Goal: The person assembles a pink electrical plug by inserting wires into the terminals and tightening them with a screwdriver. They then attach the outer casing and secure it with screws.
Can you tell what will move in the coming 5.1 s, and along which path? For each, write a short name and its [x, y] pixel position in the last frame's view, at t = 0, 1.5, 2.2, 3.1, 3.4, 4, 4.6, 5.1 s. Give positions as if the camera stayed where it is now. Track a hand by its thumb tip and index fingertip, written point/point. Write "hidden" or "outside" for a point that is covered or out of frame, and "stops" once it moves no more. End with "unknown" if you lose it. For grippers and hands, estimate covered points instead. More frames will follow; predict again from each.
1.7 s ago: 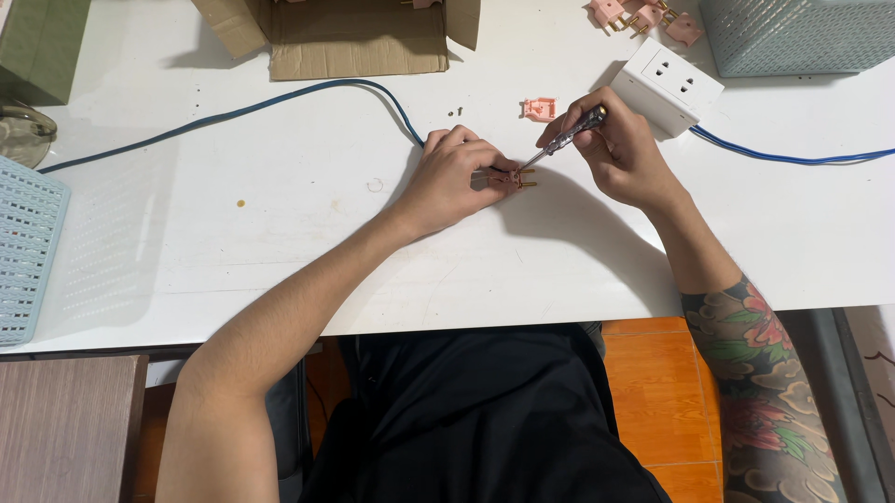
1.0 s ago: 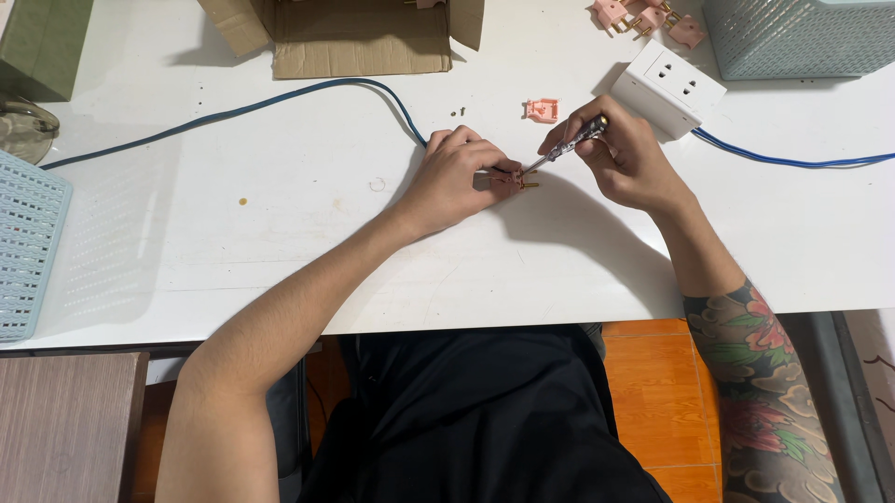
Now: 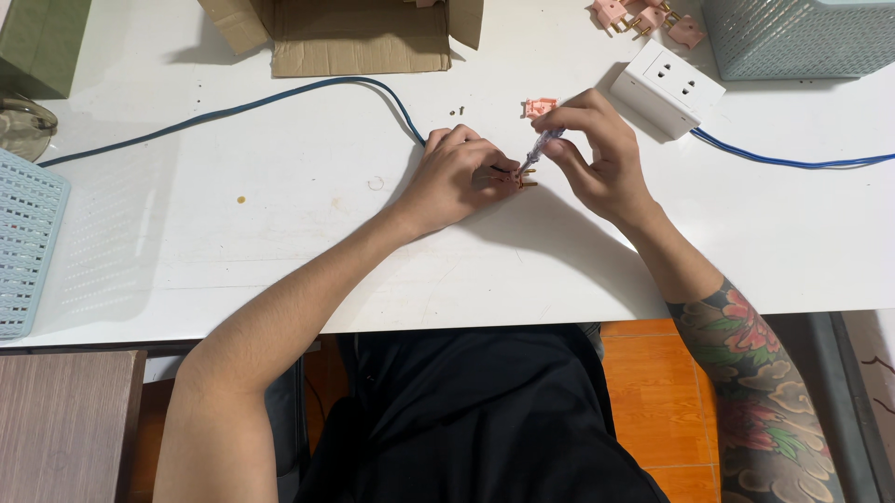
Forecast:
clear-handled tester screwdriver: [540, 147] [542, 147] [572, 128] [595, 93] [583, 87] stops
pink plug cover: [540, 108] [540, 108] [540, 108] [540, 108] [540, 108] [548, 116] [521, 150] [509, 181]
left hand: [520, 187]/[516, 180] [518, 186]/[516, 180] [521, 187]/[517, 178] [488, 186]/[483, 166] [490, 181]/[481, 177] [485, 177]/[477, 188] stops
right hand: [557, 137]/[540, 121] [569, 125]/[541, 115] [589, 104]/[602, 96] [584, 116]/[595, 90] [547, 119]/[549, 98] [566, 112]/[550, 104] [526, 167]/[528, 140] [511, 197]/[512, 173]

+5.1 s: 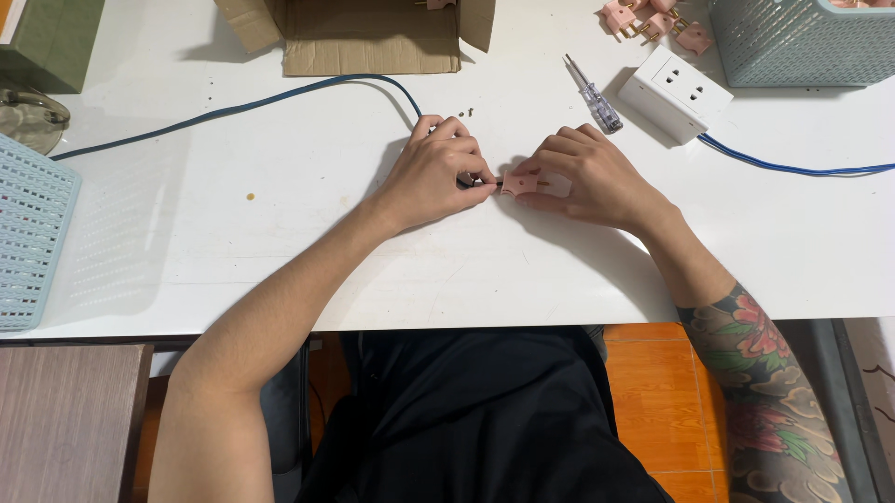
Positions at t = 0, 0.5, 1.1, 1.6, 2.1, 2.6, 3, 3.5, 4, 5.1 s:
pink plug body with brass pins: [519, 189] [515, 183] [521, 181] [502, 201] [493, 177] [492, 171] [497, 174] [494, 172] [493, 173] [498, 184]
pink plug cover: [520, 182] [515, 179] [522, 178] [503, 200] [493, 177] [492, 171] [498, 174] [495, 172] [493, 172] [499, 182]
small metal nut: [461, 113] [461, 113] [461, 113] [461, 113] hidden hidden hidden hidden [489, 171] hidden
left hand: [491, 185]/[485, 186] [492, 187]/[488, 185] [510, 187]/[514, 175] [492, 209]/[493, 205] [482, 191]/[480, 183] [484, 179]/[480, 182] [490, 183]/[482, 184] [491, 181]/[480, 185] [489, 181]/[484, 186] [489, 199]/[471, 201]
right hand: [519, 198]/[521, 175] [520, 203]/[519, 189] [529, 195]/[524, 179] [509, 164]/[503, 150] [461, 107]/[465, 109] [501, 142]/[505, 137] [494, 172]/[501, 164] [507, 171]/[504, 173] [523, 157]/[505, 168] [488, 117]/[490, 109]

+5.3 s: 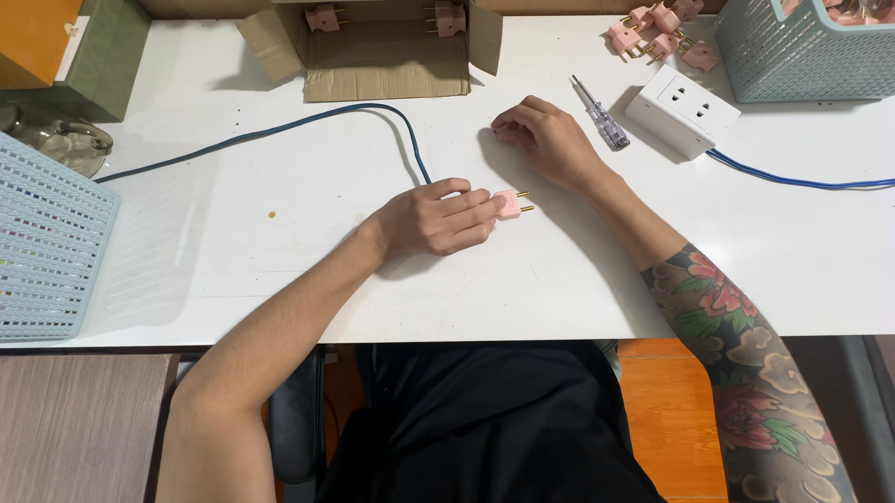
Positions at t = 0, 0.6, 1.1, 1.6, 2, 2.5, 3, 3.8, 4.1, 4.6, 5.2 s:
clear-handled tester screwdriver: [600, 115] [600, 115] [600, 115] [600, 115] [600, 115] [600, 115] [600, 115] [568, 84] [519, 121] [505, 133] [506, 133]
pink plug body with brass pins: [506, 205] [500, 188] [484, 153] [476, 136] [476, 139] [478, 141] [484, 143] [466, 127] [452, 117] stops
pink plug cover: [506, 204] [500, 186] [484, 150] [475, 133] [475, 137] [477, 138] [483, 140] [465, 126] [449, 114] stops
small metal screw: [494, 131] [500, 131] hidden hidden hidden hidden hidden [466, 131] [455, 117] stops
left hand: [499, 219]/[481, 223] [477, 187]/[481, 202] [480, 164]/[465, 171] [475, 149]/[454, 147] [475, 157]/[456, 149] [480, 160]/[455, 152] [483, 159]/[455, 151] [459, 137]/[436, 137] [447, 128]/[422, 130] stops
right hand: [499, 136]/[500, 128] [510, 129]/[505, 130] [507, 129]/[512, 125] [491, 138]/[501, 137] [483, 145]/[496, 143] [482, 146]/[496, 143] [482, 146]/[511, 116] [577, 94]/[586, 88] [529, 128]/[527, 116] [520, 136]/[514, 130] [518, 136]/[515, 134]

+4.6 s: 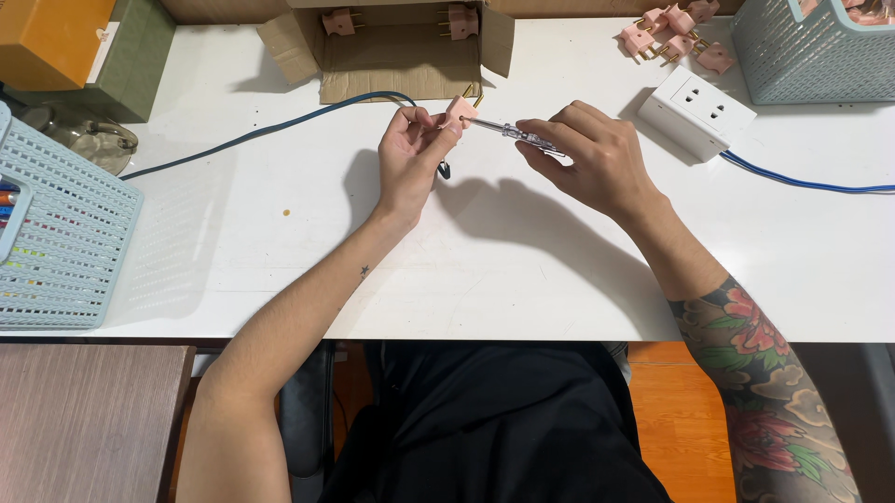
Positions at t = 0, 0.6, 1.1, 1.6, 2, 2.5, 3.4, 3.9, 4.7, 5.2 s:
pink plug body with brass pins: [460, 113] [458, 114] [458, 113] [459, 113] [454, 113] [448, 109] [441, 117] [443, 107] [440, 111] [450, 108]
pink plug cover: [459, 112] [456, 112] [457, 111] [457, 111] [452, 111] [447, 107] [440, 115] [442, 105] [439, 109] [449, 106]
dark blue power cable: [316, 113] [316, 112] [317, 111] [319, 111] [316, 112] [314, 113] [306, 129] [295, 113] [312, 117] [303, 116]
left hand: [457, 124]/[431, 125] [457, 126]/[429, 126] [458, 125]/[428, 126] [457, 124]/[427, 128] [455, 126]/[426, 129] [450, 122]/[420, 126] [447, 129]/[417, 136] [447, 124]/[421, 127] [441, 127]/[418, 132] [449, 122]/[419, 125]
right hand: [530, 136]/[523, 130] [527, 135]/[524, 133] [525, 136]/[524, 133] [522, 142]/[520, 135] [516, 146]/[516, 135] [517, 145]/[525, 129] [516, 156]/[524, 140] [504, 157]/[513, 136] [507, 153]/[505, 141] [514, 151]/[518, 143]

